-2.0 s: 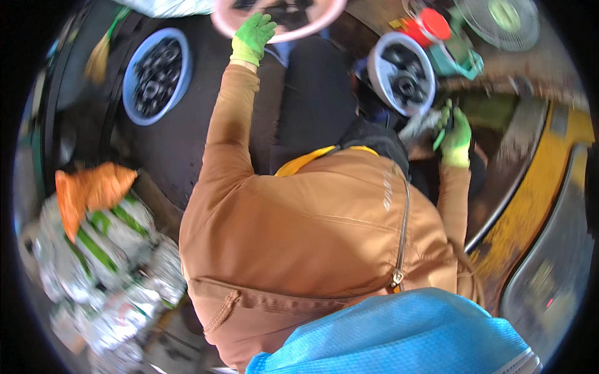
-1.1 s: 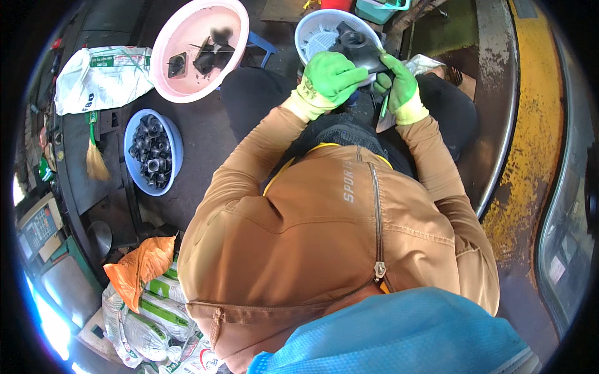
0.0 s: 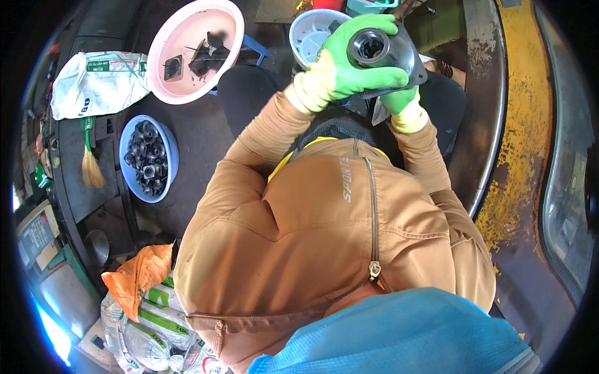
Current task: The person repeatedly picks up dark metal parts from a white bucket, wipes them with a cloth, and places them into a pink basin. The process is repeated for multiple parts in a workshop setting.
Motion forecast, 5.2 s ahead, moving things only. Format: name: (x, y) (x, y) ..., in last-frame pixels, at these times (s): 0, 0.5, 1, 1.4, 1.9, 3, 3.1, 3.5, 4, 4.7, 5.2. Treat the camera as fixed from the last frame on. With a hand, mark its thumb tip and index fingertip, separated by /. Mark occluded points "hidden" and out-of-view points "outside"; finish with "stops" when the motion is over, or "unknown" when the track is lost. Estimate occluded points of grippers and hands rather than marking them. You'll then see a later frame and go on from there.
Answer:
black horn-shaped part with square flange: (380, 54) (379, 59) (369, 75) (376, 59) (382, 64) (383, 48) (384, 53) (379, 75) (361, 101) (382, 60) (372, 90)
left hand: (400, 90)/(392, 38) (399, 88)/(389, 42) (372, 100)/(390, 69) (369, 79)/(396, 45) (392, 76)/(391, 46) (399, 63)/(383, 26) (399, 68)/(386, 34) (389, 88)/(396, 59) (352, 120)/(387, 102) (392, 74)/(389, 38) (366, 107)/(390, 89)
right hand: (378, 60)/(373, 35) (363, 69)/(366, 40) (355, 100)/(347, 66) (372, 65)/(362, 49) (359, 73)/(366, 46) (367, 59)/(376, 34) (368, 59)/(377, 33) (354, 94)/(357, 59) (357, 111)/(343, 73) (362, 65)/(371, 39) (356, 97)/(345, 76)

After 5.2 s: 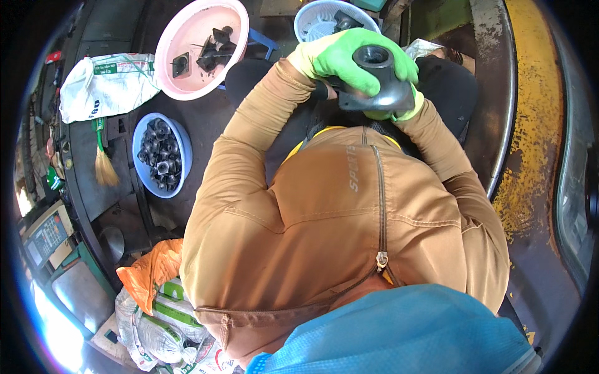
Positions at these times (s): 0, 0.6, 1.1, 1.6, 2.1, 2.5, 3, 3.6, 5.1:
black horn-shaped part with square flange: (378, 75) (370, 51) (381, 45) (400, 43) (370, 15) (366, 21) (370, 33) (377, 42) (229, 53)
green-handled cutting tool: hidden (385, 31) (422, 43) hidden hidden hidden hidden hidden hidden
yellow sliding machine door with window: (565, 159) (565, 159) (565, 159) (567, 198) (570, 170) hidden hidden hidden hidden
left hand: (371, 91)/(395, 72) (375, 76)/(380, 42) (390, 58)/(384, 31) (396, 39)/(398, 25) (384, 37)/(381, 13) (363, 20)/(376, 19) (369, 17)/(381, 21) (377, 14)/(387, 21) (221, 50)/(219, 42)
right hand: (363, 83)/(351, 63) (366, 50)/(364, 18) (414, 49)/(427, 30) (529, 302)/(533, 304) (557, 238)/(562, 246) unknown

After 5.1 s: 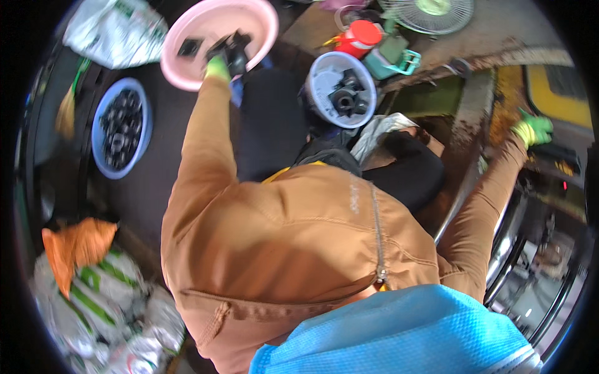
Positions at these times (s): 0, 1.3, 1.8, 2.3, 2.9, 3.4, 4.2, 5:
black horn-shaped part with square flange: (236, 60) (325, 113) (315, 117) (316, 117) (314, 120) (313, 121) (312, 129) (375, 55)
green-handled cutting tool: (526, 118) (518, 227) (502, 283) (505, 279) (503, 278) (503, 278) (501, 279) (501, 228)
yellow sliding machine door with window: (557, 98) (550, 230) (542, 250) stops
left hand: (231, 52)/(233, 44) (336, 127)/(339, 120) (325, 131)/(329, 120) (323, 129)/(329, 119) (320, 127)/(328, 122) (320, 123)/(327, 121) (319, 137)/(322, 135) (382, 59)/(390, 53)
right hand: (536, 107)/(538, 115) (536, 230)/(536, 219) (515, 296)/(520, 283) (520, 292)/(527, 276) (518, 290)/(528, 276) (517, 289)/(527, 274) (516, 290)/(525, 277) (520, 236)/(524, 217)

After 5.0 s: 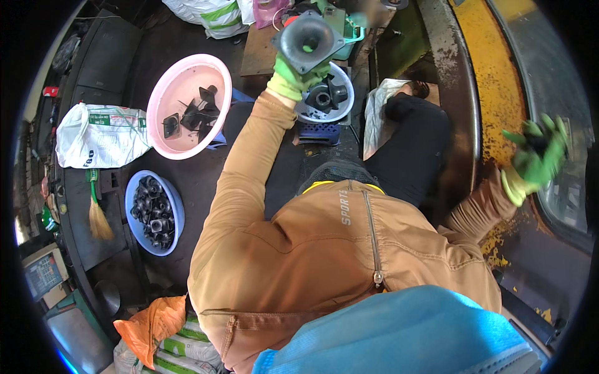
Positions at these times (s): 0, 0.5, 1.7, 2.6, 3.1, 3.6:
black horn-shaped part with square flange: (308, 43) (338, 57) (338, 63) (335, 67) (337, 70) (337, 64)
green-handled cutting tool: (532, 142) (364, 81) (356, 90) (359, 91) (367, 87) hidden
left hand: (315, 43)/(321, 32) (348, 66)/(321, 35) (343, 71)/(336, 55) (337, 70)/(329, 50) (293, 45)/(323, 44) (293, 40)/(344, 48)
right hand: (556, 140)/(550, 116) (352, 56)/(347, 59) (350, 61)/(343, 62) (350, 61)/(344, 63) (350, 65)/(347, 61) (354, 49)/(351, 44)

